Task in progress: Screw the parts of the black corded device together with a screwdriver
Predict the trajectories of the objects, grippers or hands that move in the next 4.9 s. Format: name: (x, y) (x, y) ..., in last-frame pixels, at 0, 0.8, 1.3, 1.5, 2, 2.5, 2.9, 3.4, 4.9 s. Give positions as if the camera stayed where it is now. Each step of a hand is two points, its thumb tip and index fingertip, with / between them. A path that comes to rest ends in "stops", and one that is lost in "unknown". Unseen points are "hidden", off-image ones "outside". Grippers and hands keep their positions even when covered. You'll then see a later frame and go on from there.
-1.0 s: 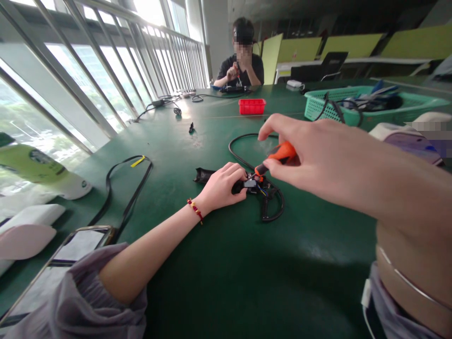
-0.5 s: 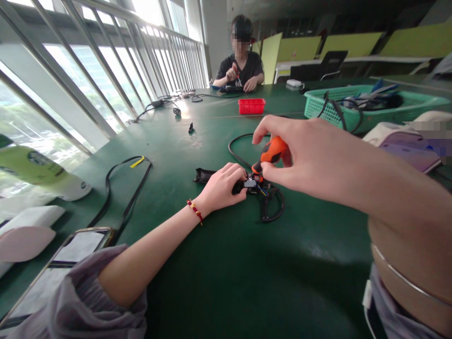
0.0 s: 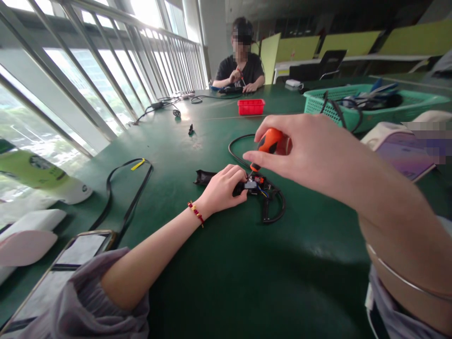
orange and black screwdriver: (266, 148) (260, 148) (212, 237) (226, 265) (227, 283) (228, 285) (228, 282) stops
black corded device: (239, 185) (239, 185) (239, 185) (240, 184) (172, 185) (131, 181) (118, 168) (240, 188) (237, 183)
right hand: (252, 153)/(265, 152) (250, 154)/(239, 133) (215, 232)/(216, 227) (223, 268)/(224, 266) (224, 299)/(219, 294) (225, 295)/(220, 289) (222, 297)/(220, 288) (223, 295)/(218, 284) (223, 294)/(221, 284)

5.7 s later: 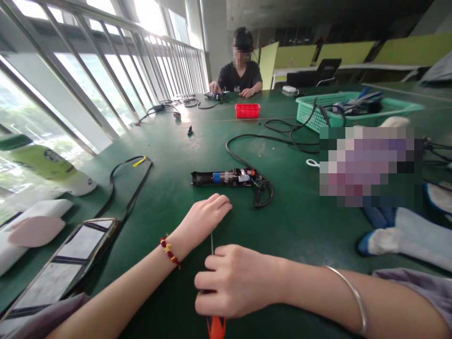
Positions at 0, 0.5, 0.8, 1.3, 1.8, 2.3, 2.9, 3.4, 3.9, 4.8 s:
orange and black screwdriver: (215, 301) (216, 296) (214, 289) (214, 282) (215, 283) (215, 284) (216, 287) (217, 285) (218, 296) (217, 286)
left hand: (222, 211)/(228, 211) (230, 211)/(236, 212) (250, 198)/(250, 199) (237, 175)/(238, 177) (238, 178)/(236, 177) (235, 182)/(242, 177) (227, 187)/(240, 178) (230, 185)/(239, 180) (241, 208)/(244, 212) (247, 180)/(247, 182)
right hand: (206, 306)/(208, 299) (207, 309)/(205, 296) (205, 304)/(206, 293) (205, 304)/(205, 291) (206, 304)/(205, 290) (205, 305)/(206, 290) (206, 303)/(206, 290) (206, 303)/(207, 288) stops

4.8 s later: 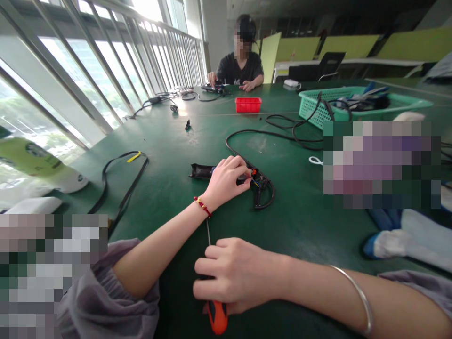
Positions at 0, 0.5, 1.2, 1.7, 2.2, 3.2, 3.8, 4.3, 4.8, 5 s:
orange and black screwdriver: (215, 292) (215, 292) (289, 172) (282, 164) (278, 162) (278, 160) (274, 157) (276, 165) (273, 155) (276, 165)
left hand: (248, 179)/(248, 180) (245, 179)/(249, 176) (246, 180)/(249, 167) stops
right hand: (204, 312)/(203, 291) (203, 313)/(204, 292) (284, 160)/(282, 181) (277, 151)/(273, 168) (274, 146)/(267, 160) (270, 151)/(274, 148) (267, 156)/(270, 143) (265, 157)/(269, 149) (265, 158)/(263, 141) (261, 160)/(259, 160)

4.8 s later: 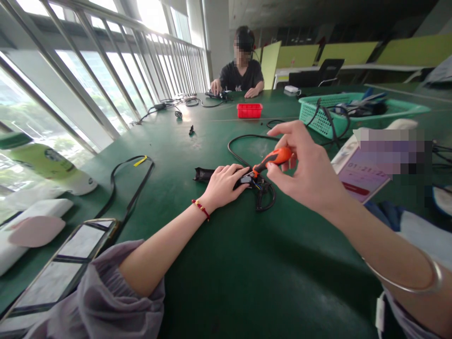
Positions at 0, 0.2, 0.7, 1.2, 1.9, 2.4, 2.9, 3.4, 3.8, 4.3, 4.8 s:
orange and black screwdriver: (273, 159) (276, 169) (272, 160) (276, 169) (286, 215) (292, 210) (293, 206) (289, 205) (291, 206) (290, 198) (291, 203)
right hand: (266, 163)/(264, 147) (262, 164)/(261, 164) (262, 165)/(268, 143) (265, 162)/(270, 161) (281, 220)/(274, 215) (288, 216)/(282, 213) (289, 207)/(288, 195) (286, 209)/(294, 190) (285, 207)/(292, 190) (285, 208)/(295, 188) (284, 206)/(289, 191)

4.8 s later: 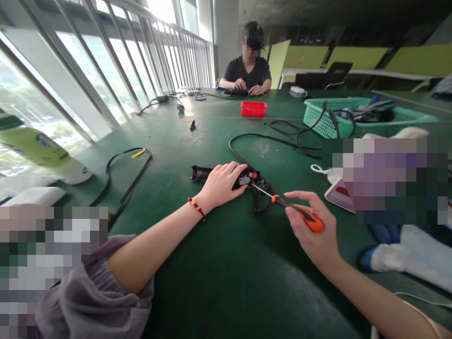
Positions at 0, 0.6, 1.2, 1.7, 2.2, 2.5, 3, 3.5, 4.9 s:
orange and black screwdriver: (291, 208) (289, 209) (289, 209) (289, 203) (268, 223) (266, 231) (266, 232) (267, 232) (281, 200)
black corded device: (230, 177) (230, 177) (230, 177) (230, 177) (230, 177) (223, 178) (157, 170) (147, 169) (222, 163)
right hand: (284, 210)/(290, 195) (282, 212)/(290, 194) (283, 212)/(291, 193) (283, 212)/(291, 193) (268, 235)/(253, 225) (268, 245)/(250, 235) (266, 245)/(251, 236) (265, 244)/(252, 236) (279, 212)/(274, 200)

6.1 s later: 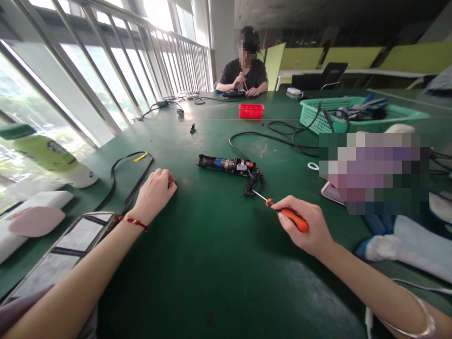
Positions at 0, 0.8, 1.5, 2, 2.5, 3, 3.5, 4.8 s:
left hand: (173, 183)/(174, 183) (221, 189)/(221, 190) (234, 169)/(238, 169) (235, 169)/(239, 170) (223, 180)/(233, 178) (221, 196)/(222, 199) (243, 174)/(243, 175) (239, 177)/(241, 178)
right hand: (280, 215)/(275, 214) (287, 219)/(283, 219) (288, 217)/(282, 218) (288, 216)/(282, 218) (287, 216)/(280, 217) (285, 214)/(277, 214) (284, 207)/(276, 211) (280, 212)/(272, 206)

